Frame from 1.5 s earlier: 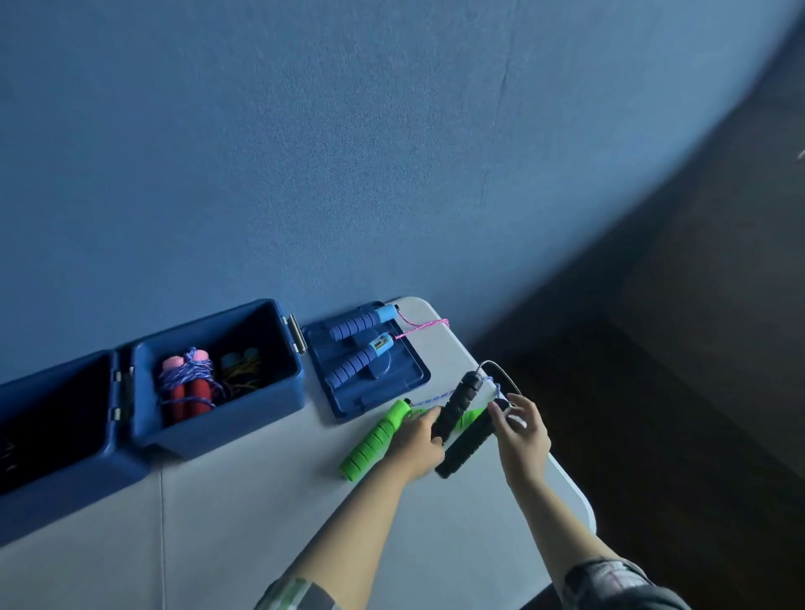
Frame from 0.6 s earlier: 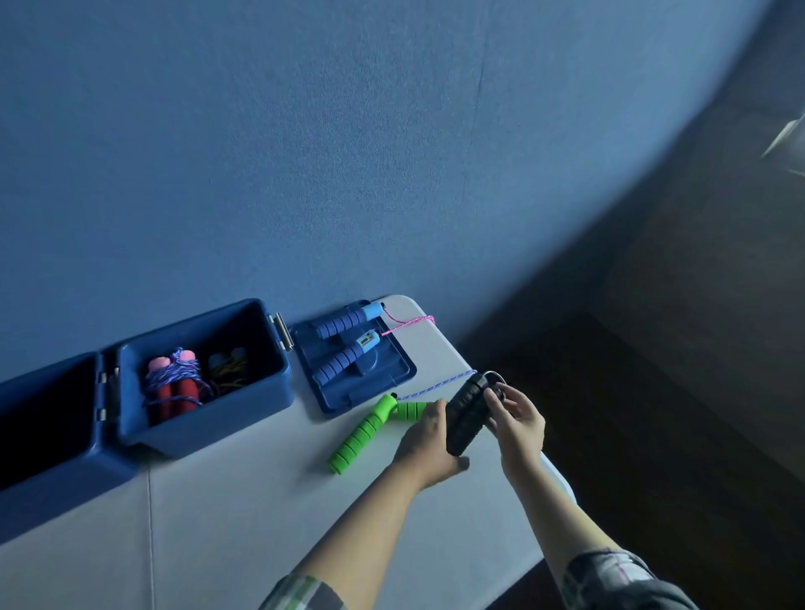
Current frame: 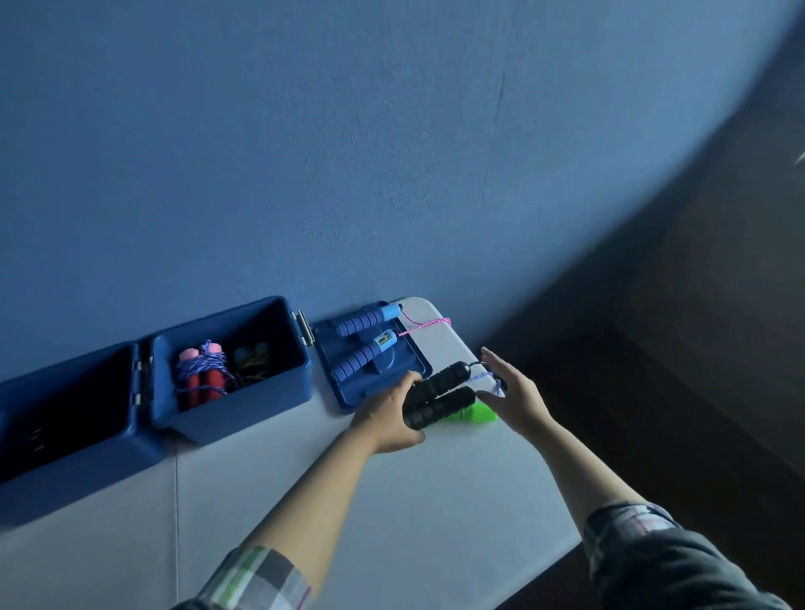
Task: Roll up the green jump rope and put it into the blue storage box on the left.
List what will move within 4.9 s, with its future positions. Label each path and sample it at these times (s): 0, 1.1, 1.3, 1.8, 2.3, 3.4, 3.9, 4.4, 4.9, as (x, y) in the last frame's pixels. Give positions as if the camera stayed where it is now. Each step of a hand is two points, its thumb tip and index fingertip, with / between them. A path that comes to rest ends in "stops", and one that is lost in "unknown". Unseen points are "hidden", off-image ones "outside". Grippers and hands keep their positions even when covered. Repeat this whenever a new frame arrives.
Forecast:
dark green jump rope: (439, 396) (432, 391) (428, 386) (408, 334) (457, 323) (400, 322) (337, 325) (337, 337) (355, 361)
left hand: (422, 430)/(423, 381) (436, 412)/(444, 383) (432, 412)/(442, 399) (420, 361)/(428, 348) (470, 348)/(476, 335) (416, 345)/(420, 332) (352, 350)/(359, 336) (349, 364)/(356, 349) (361, 386)/(371, 368)
right hand: (481, 398)/(482, 354) (466, 376)/(455, 362) (463, 374)/(450, 360) (444, 345)/(440, 353) (490, 363)/(488, 386) (449, 435)/(472, 444) (436, 405)/(419, 405) (443, 409)/(437, 419) (428, 410)/(437, 415)

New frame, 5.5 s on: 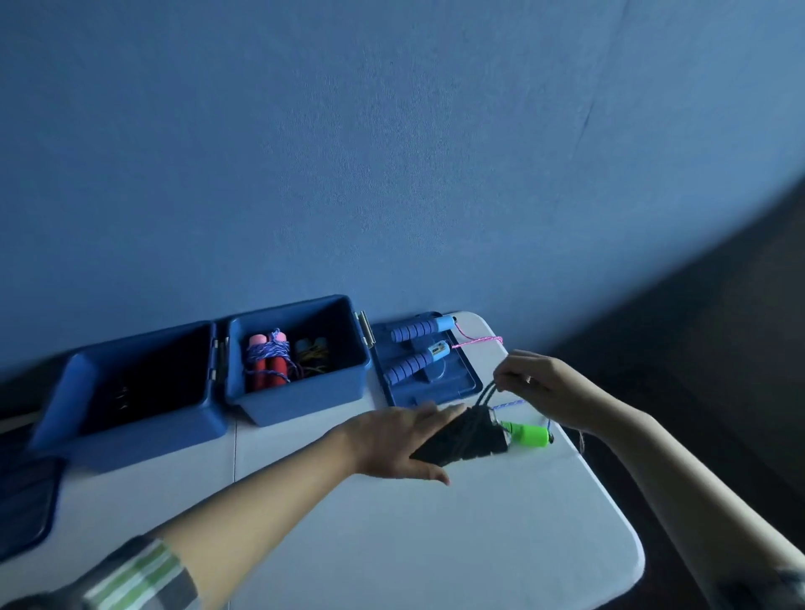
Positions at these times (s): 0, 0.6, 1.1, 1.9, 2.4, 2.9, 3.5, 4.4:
dark green jump rope: (463, 438) (455, 359) (428, 366) (476, 427) (418, 347) (459, 452) (427, 377) (402, 469)
left hand: (449, 472)/(463, 395) (452, 387)/(449, 335) (434, 378)/(419, 344) (476, 447)/(473, 405) (427, 358)/(405, 354) (445, 464)/(447, 452) (433, 391)/(422, 354) (396, 487)/(402, 439)
right hand: (498, 379)/(501, 392) (468, 390)/(457, 425) (469, 465)/(479, 475) (481, 416)/(487, 437) (474, 461)/(479, 476) (474, 413)/(477, 423) (442, 409)/(444, 427) (417, 407)/(421, 411)

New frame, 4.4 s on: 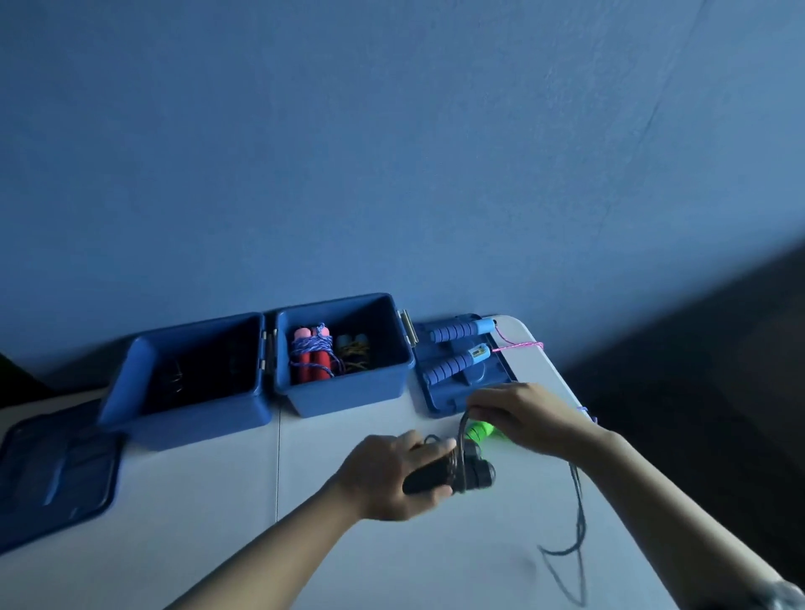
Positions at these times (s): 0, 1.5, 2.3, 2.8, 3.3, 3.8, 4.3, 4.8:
dark green jump rope: (453, 470) (409, 466) (383, 388) (377, 424) (406, 452) (399, 454) (427, 483) (397, 446)
left hand: (446, 488)/(452, 440) (406, 488)/(408, 443) (384, 397)/(367, 385) (385, 433)/(369, 399) (410, 465)/(401, 427) (407, 457)/(387, 437) (423, 482)/(423, 450) (409, 441)/(391, 413)
right hand: (470, 410)/(474, 413) (427, 430)/(418, 435) (406, 453)/(398, 434) (397, 455)/(404, 464) (426, 430)/(429, 433) (422, 434)/(430, 443) (425, 437)/(416, 435) (407, 414)/(397, 399)

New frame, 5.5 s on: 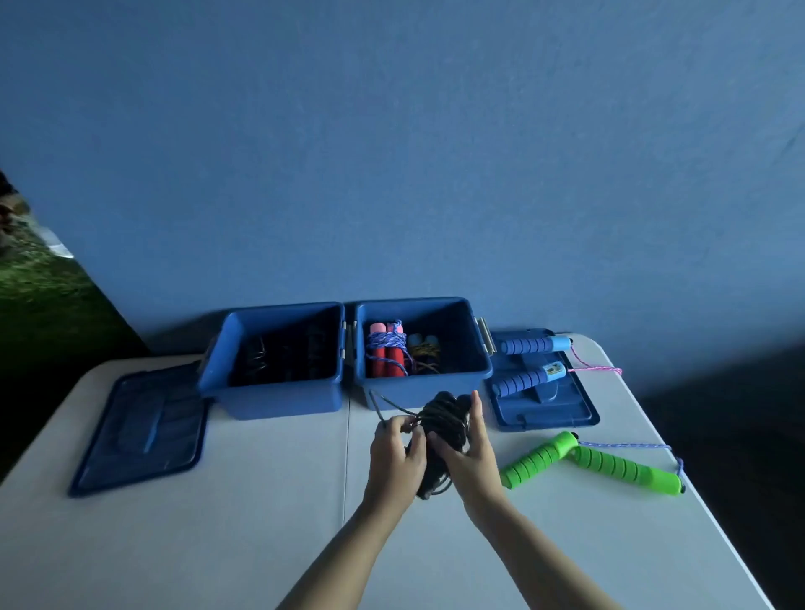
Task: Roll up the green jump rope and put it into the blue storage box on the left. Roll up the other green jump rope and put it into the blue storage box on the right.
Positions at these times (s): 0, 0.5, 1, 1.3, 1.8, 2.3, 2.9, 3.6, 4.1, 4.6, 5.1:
dark green jump rope: (441, 434) (347, 391) (253, 347) (238, 359) (242, 356) (244, 345) (266, 353) stops
bright green jump rope with blue cord: (576, 455) (576, 455) (576, 455) (576, 455) (576, 455) (576, 455) (576, 455) (576, 455) (576, 455) (576, 455) (558, 461)
left hand: (417, 430)/(414, 424) (319, 393)/(304, 374) (222, 349)/(208, 334) (206, 364)/(177, 348) (213, 355)/(220, 349) (214, 366)/(225, 371) (228, 364)/(228, 354) (256, 374)/(258, 360) (368, 403)/(363, 379) (536, 449)/(526, 415) (538, 458)/(538, 442)
right hand: (424, 436)/(467, 387) (352, 390)/(384, 342) (259, 347)/(288, 306) (238, 355)/(266, 325) (264, 357)/(283, 323) (226, 368)/(235, 357) (242, 361)/(231, 340) (288, 379)/(284, 355) (384, 392)/(384, 366) (566, 456)/(565, 425) (631, 477)/(620, 440)

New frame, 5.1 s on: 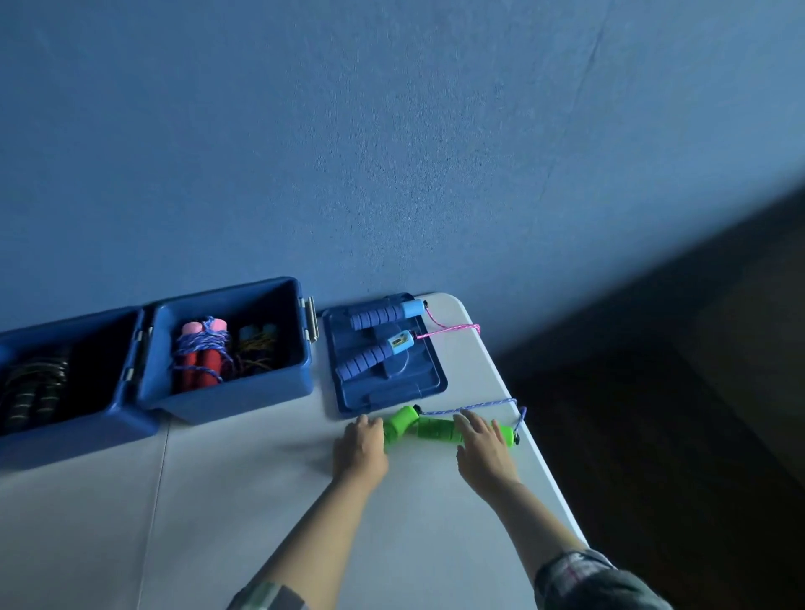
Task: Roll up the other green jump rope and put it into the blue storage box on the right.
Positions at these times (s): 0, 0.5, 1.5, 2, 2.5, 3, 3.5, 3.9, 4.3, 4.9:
bright green jump rope with blue cord: (425, 429) (440, 443) (450, 449) (423, 422) (341, 407) (238, 398) (147, 356) (147, 355) (199, 422) (236, 416)
left hand: (373, 444)/(378, 425) (414, 436)/(429, 415) (440, 476)/(456, 442) (409, 450)/(419, 415) (304, 453)/(297, 435) (140, 452)/(147, 441) outside/(6, 345) (52, 369)/(50, 352) (98, 495)/(125, 436) (44, 531)/(85, 447)
right hand: (466, 445)/(459, 407) (477, 476)/(451, 451) (478, 449)/(473, 426) (457, 423)/(442, 398) (343, 408)/(336, 378) (206, 395)/(216, 360) (98, 455)/(115, 457) (144, 472)/(158, 479) (147, 455)/(156, 455) (218, 447)/(189, 470)

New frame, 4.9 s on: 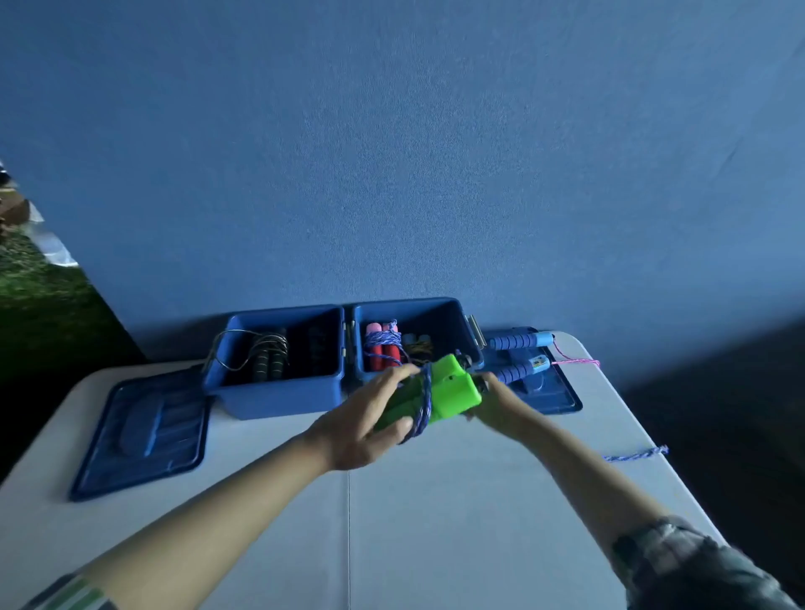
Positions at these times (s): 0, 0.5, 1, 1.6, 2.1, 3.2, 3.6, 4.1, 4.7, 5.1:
bright green jump rope with blue cord: (424, 397) (364, 340) (424, 434) (392, 373) (365, 422) (336, 388) (395, 470) (379, 414) (382, 434) (397, 441)
left hand: (413, 416)/(421, 371) (364, 353)/(353, 336) (407, 445)/(417, 407) (394, 394)/(388, 348) (363, 445)/(366, 400) (342, 411)/(324, 370) (382, 497)/(396, 437) (381, 440)/(370, 398) (386, 458)/(383, 412) (402, 455)/(395, 412)
right hand: (464, 401)/(459, 408) (412, 471)/(413, 469) (438, 387)/(437, 394) (421, 419)/(415, 441) (408, 425)/(410, 434) (405, 466)/(412, 474) (404, 422)/(408, 416) (405, 454)/(405, 468) (415, 450)/(408, 460) (406, 445)/(417, 415)

